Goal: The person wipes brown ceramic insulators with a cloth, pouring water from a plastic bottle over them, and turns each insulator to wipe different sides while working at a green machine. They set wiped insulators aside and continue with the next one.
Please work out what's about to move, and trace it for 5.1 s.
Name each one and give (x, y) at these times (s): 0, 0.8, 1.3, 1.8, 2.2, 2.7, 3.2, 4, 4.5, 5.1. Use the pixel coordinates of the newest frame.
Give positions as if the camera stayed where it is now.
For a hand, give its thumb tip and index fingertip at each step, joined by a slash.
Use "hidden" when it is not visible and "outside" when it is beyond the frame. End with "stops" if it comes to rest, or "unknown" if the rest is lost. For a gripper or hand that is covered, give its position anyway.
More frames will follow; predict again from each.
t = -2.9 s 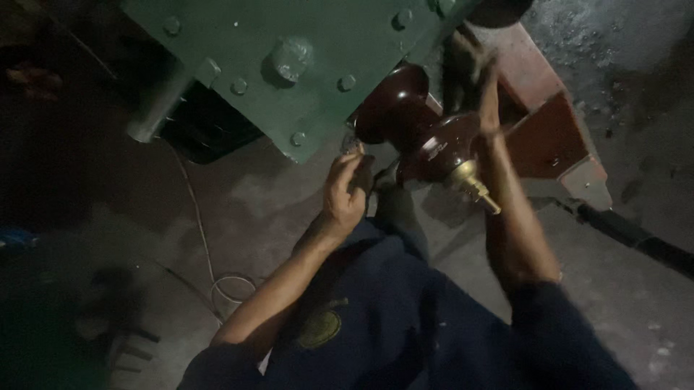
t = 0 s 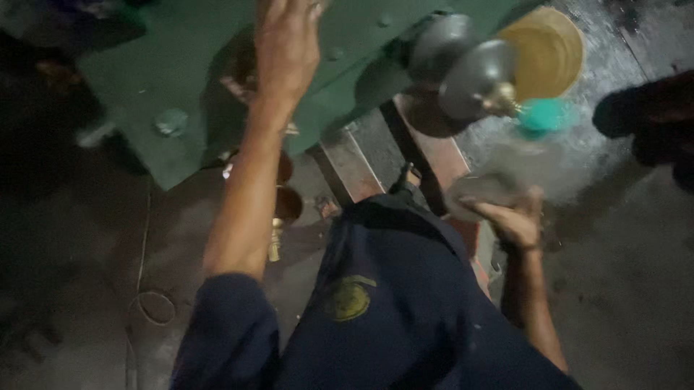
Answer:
clear plastic bottle: (515, 168) (411, 151) (479, 146) (591, 118) (547, 76) (542, 65) (552, 67) (544, 64) (559, 66) (561, 61)
teal bottle cap: (542, 116) (380, 116) (306, 71) (218, 17) stops
patterned beige cloth: (247, 85) (247, 85) (247, 85) (247, 85) (486, 60) (460, 76) (471, 70) (456, 86) (479, 68) (482, 66)
right hand: (460, 198)/(480, 163) (409, 178)/(423, 142) (460, 174)/(478, 148) (553, 154)/(593, 138) (551, 120)/(590, 102) (558, 111)/(601, 83) (577, 106)/(630, 78) (566, 108)/(610, 78) (586, 102)/(635, 77) (597, 102)/(659, 67)

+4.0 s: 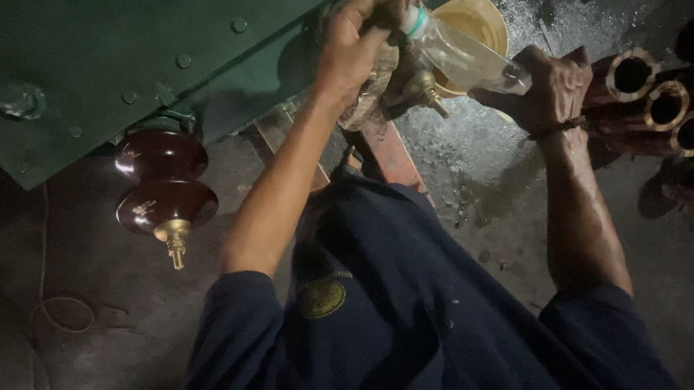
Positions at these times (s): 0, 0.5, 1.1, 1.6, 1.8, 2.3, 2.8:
clear plastic bottle: (464, 56) (477, 59) (479, 55) (474, 53) (458, 46) (485, 46) (529, 74)
patterned beige cloth: (374, 78) (397, 60) (400, 58) (397, 56) (382, 70) (390, 47) (405, 84)
left hand: (389, 27)/(397, 3) (391, 29)/(401, 11) (392, 32)/(402, 9) (388, 29)/(398, 9) (387, 17)/outside (389, 5)/outside (392, 75)/(425, 60)
right hand: (482, 101)/(518, 74) (499, 96)/(538, 75) (508, 97)/(556, 67) (488, 95)/(534, 67) (461, 87)/(491, 63) (452, 81)/(473, 61) (493, 98)/(521, 91)

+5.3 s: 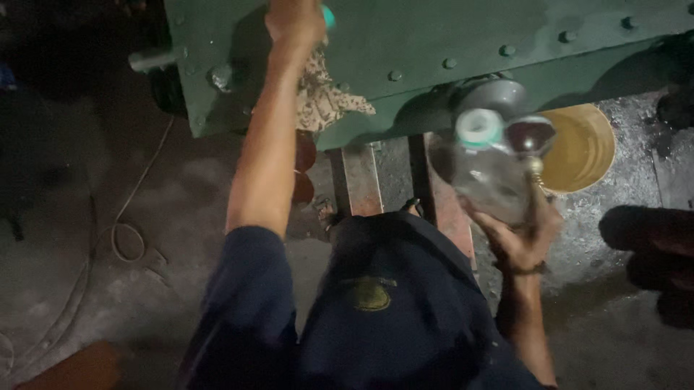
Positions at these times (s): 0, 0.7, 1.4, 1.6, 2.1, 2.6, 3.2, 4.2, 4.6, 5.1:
clear plastic bottle: (490, 173) (446, 120) (428, 115) (430, 137) outside outside stops
teal bottle cap: (326, 16) (368, 55) (384, 59) (392, 64) hidden hidden hidden hidden hidden hidden
patterned beige cloth: (325, 100) (325, 100) (325, 100) (325, 100) (276, 98) (362, 94) (529, 152) (517, 143) (502, 150) (511, 181)
left hand: (323, 2)/(320, 4) (377, 65)/(374, 41) (380, 64)/(378, 47) (378, 75)/(394, 46) (260, 36)/(255, 3) (361, 112)/(364, 79) (520, 164)/(551, 166) (547, 182)/(543, 173) (511, 181)/(549, 181) (493, 195)/(513, 191)
right hand: (471, 200)/(509, 167) (433, 149)/(468, 132) (431, 146)/(470, 121) (422, 170)/(436, 146) (341, 20)/outside unknown

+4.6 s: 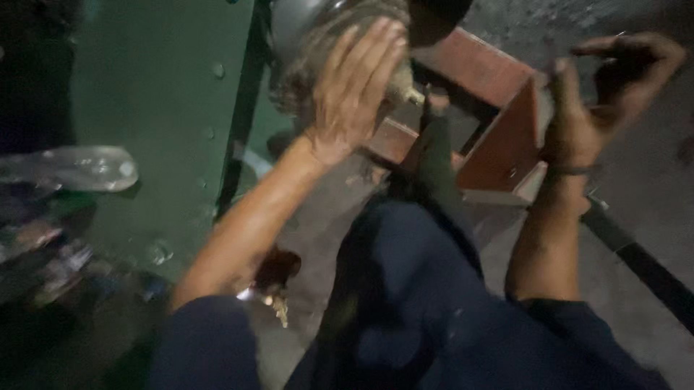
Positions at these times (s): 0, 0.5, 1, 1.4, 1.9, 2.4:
patterned beige cloth: (331, 60) (389, 53) (295, 52) (352, 17) (313, 79) (385, 74)
left hand: (374, 72)/(394, 35) (382, 95)/(397, 65) (379, 102)/(380, 12) (361, 35)/(364, 4) (330, 58)/(308, 14) (347, 99)/(353, 68)
right hand: (554, 72)/(610, 56) (497, 105)/(539, 95) (501, 84)/(518, 75) (538, 44)/(537, 31) (506, 5)/outside (471, 84)/(450, 81)

